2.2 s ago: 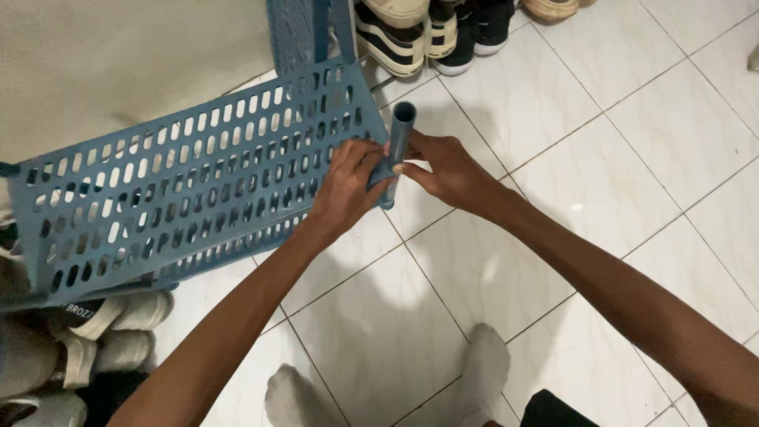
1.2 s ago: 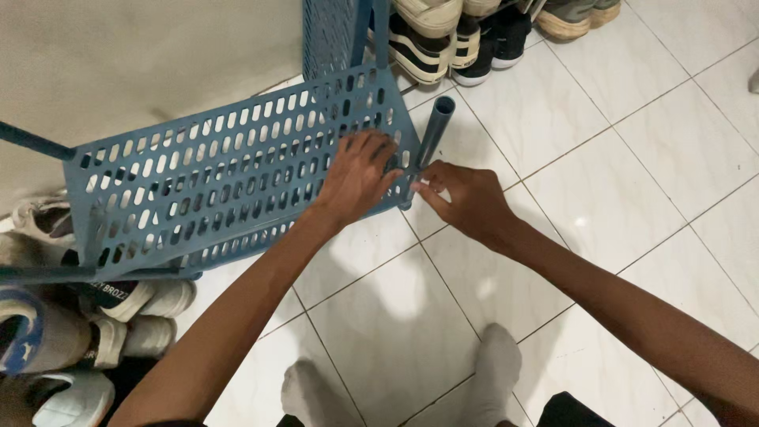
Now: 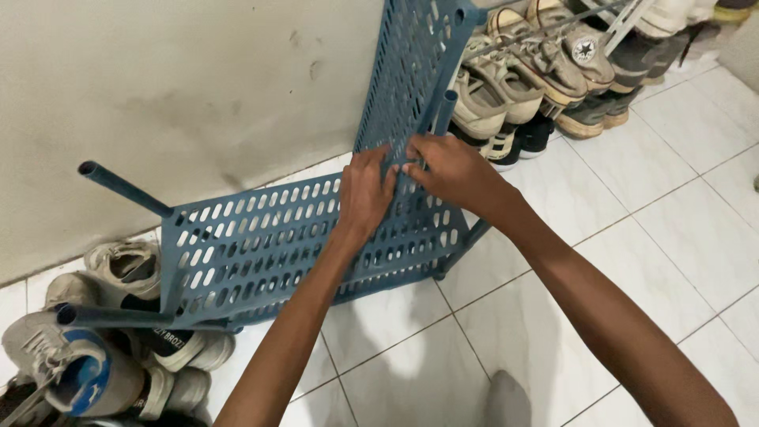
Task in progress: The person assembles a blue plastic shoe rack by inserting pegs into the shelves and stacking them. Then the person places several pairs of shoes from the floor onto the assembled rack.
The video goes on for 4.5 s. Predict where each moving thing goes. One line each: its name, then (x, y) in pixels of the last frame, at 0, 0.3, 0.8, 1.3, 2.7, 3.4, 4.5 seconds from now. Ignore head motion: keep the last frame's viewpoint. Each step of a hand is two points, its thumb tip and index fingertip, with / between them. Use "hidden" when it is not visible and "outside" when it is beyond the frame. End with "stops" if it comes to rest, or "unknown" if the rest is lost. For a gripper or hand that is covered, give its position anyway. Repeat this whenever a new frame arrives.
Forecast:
blue perforated shelf panel: (413, 77) (417, 49) (412, 45) (401, 49) (442, 37) (378, 112) (277, 159)
left hand: (393, 169)/(386, 149) (419, 129)/(410, 101) (425, 121)/(406, 95) (405, 120)/(394, 102) (415, 121)/(423, 83) (383, 179)/(397, 144) (322, 240)/(336, 217)
right hand: (406, 170)/(414, 155) (433, 121)/(440, 110) (444, 92)/(443, 74) (458, 92)/(447, 67) (455, 110)/(449, 80) (432, 165)/(423, 141) (368, 228)/(362, 221)

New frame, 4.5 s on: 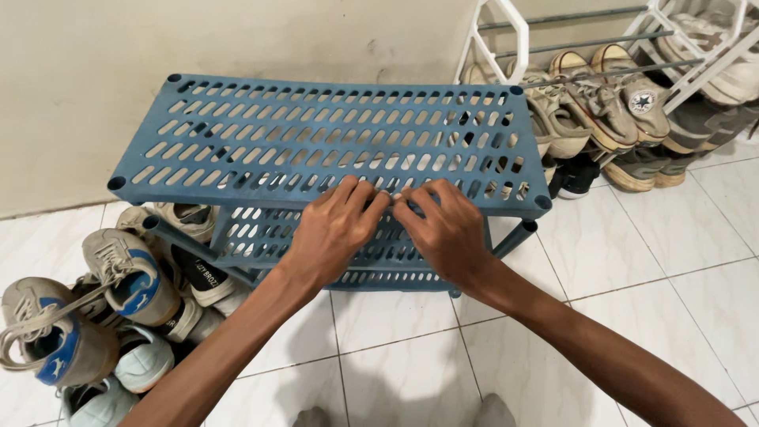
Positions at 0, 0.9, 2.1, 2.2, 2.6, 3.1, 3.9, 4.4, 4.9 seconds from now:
blue perforated shelf panel: (336, 140) (336, 142) (349, 155) (350, 153) (349, 152) (338, 151) (310, 154) (323, 156) (366, 152)
left hand: (360, 216)/(377, 197) (368, 216)/(382, 200) (382, 221)/(391, 204) (385, 221)/(393, 205) (384, 220)/(393, 199) (402, 226)/(413, 198) (467, 223)/(500, 193) (475, 208)/(501, 185) (488, 209)/(513, 189)
right hand: (402, 214)/(399, 206) (404, 211)/(403, 211) (403, 219)/(406, 211) (406, 221)/(407, 207) (408, 220)/(409, 207) (419, 226)/(422, 205) (481, 232)/(520, 195) (485, 224)/(495, 209) (489, 224)/(499, 212)

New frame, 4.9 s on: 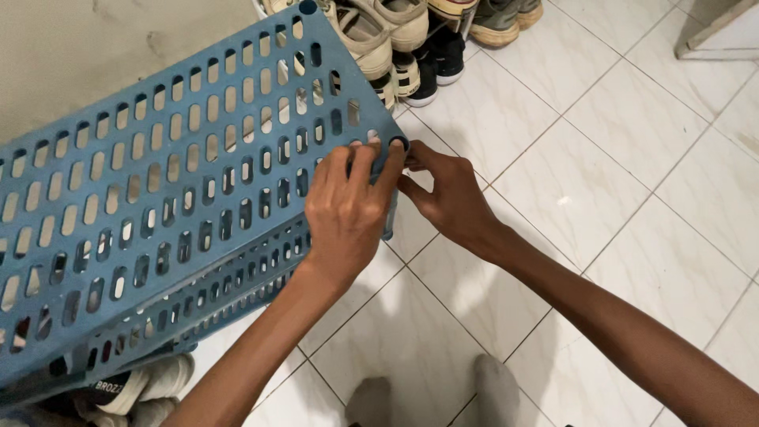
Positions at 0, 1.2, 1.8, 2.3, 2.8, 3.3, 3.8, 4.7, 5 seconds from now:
blue perforated shelf panel: (178, 184) (185, 186) (186, 183) (167, 198) (137, 196) (103, 214) outside outside outside
left hand: (382, 172)/(397, 138) (404, 169)/(391, 154) (404, 167)/(396, 151) (369, 203)/(365, 170) (186, 288)/(164, 259) outside outside outside outside
right hand: (395, 179)/(400, 159) (407, 143)/(397, 162) (411, 137)/(403, 143) (375, 171)/(382, 146) (201, 274)/(176, 245) (11, 376)/outside outside outside outside

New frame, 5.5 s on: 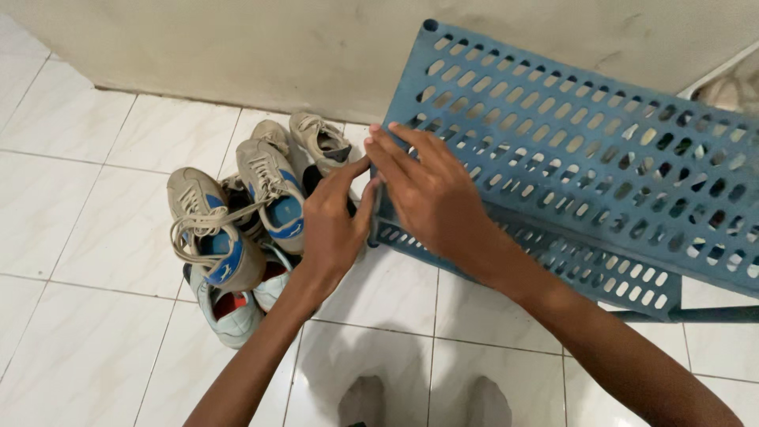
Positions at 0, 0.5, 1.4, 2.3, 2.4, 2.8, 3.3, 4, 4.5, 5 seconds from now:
blue perforated shelf panel: (575, 154) (616, 167) (652, 174) (595, 170) (596, 169) (606, 168) (611, 173) (610, 177) (609, 176) (652, 193)
left hand: (376, 183)/(365, 159) (381, 148)/(379, 126) (407, 70)/(412, 50) (427, 87)/(435, 56) (425, 87)/(435, 58) (437, 80)/(438, 60) (428, 86)/(439, 53) (435, 79)/(443, 55) (437, 77)/(446, 53) (481, 60)/(493, 45)
right hand: (386, 179)/(373, 141) (404, 148)/(408, 122) (473, 95)/(474, 66) (458, 62)/(449, 37) (458, 60)/(448, 36) (455, 66)/(451, 38) (458, 67)/(451, 42) (459, 68)/(453, 46) (460, 69)/(453, 48) (541, 97)/(546, 68)

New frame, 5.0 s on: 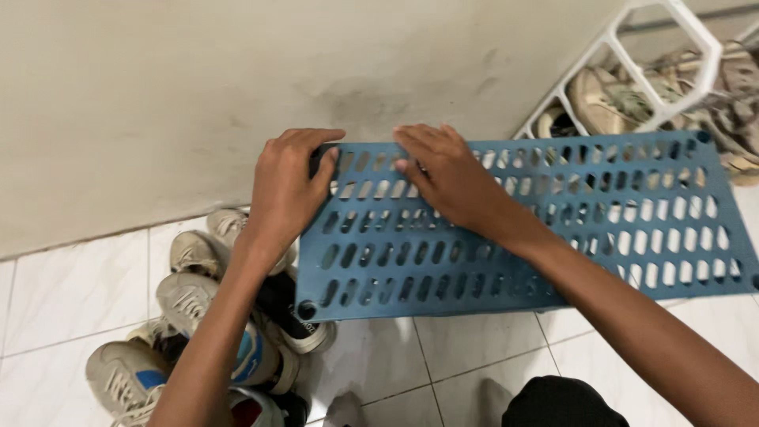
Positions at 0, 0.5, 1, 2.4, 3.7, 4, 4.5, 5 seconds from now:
blue perforated shelf panel: (516, 223) (492, 226) (469, 224) (505, 209) (507, 213) (505, 216) (500, 220) (495, 215)
left hand: (333, 151)/(339, 134) (509, 182)/(521, 164) (639, 167)/(659, 143) (683, 136)/(677, 125) (674, 132)/(667, 135) (666, 135)/(652, 144) (664, 141)/(654, 142) (657, 128)/(636, 136)
right hand: (399, 164)/(396, 135) (565, 176)/(575, 142) (698, 154)/(703, 136) (673, 147)/(672, 129) (675, 136)/(667, 144) (678, 133)/(668, 145) (672, 138)/(668, 151) (687, 128)/(639, 154)

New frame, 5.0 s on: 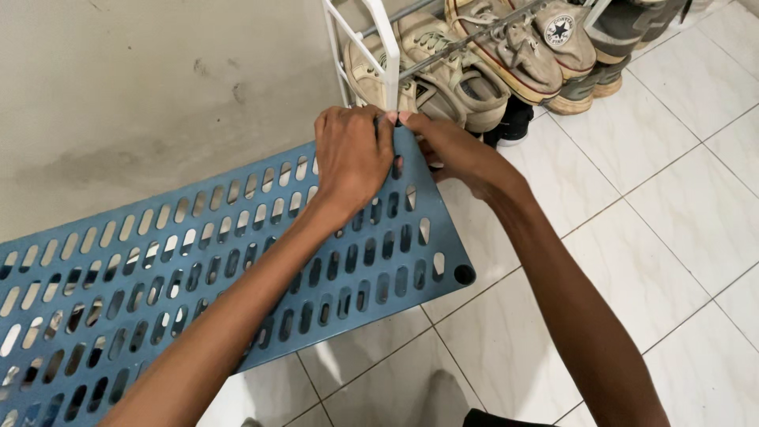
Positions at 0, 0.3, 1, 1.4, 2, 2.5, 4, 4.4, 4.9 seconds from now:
blue perforated shelf panel: (231, 273) (225, 284) (229, 289) (229, 277) (199, 293) (156, 264) (148, 218) (142, 214) (104, 243)
blue plastic shoe rack frame: hidden hidden hidden hidden (350, 325) (221, 347) (189, 316) stops
left hand: (389, 115)/(384, 125) (388, 122)/(388, 130) (392, 125)/(390, 135) (393, 118)/(393, 122) (384, 228)/(370, 184) (337, 262)/(351, 216) (341, 181)/(340, 155) (345, 181)/(343, 147) (279, 230)/(264, 196)
right hand: (405, 114)/(395, 143) (405, 121)/(396, 156) (406, 125)/(412, 166) (409, 121)/(408, 159) (404, 169)/(410, 196) (351, 123)/(359, 123) (368, 150)/(352, 170) (367, 147)/(350, 165) (279, 195)/(281, 170)

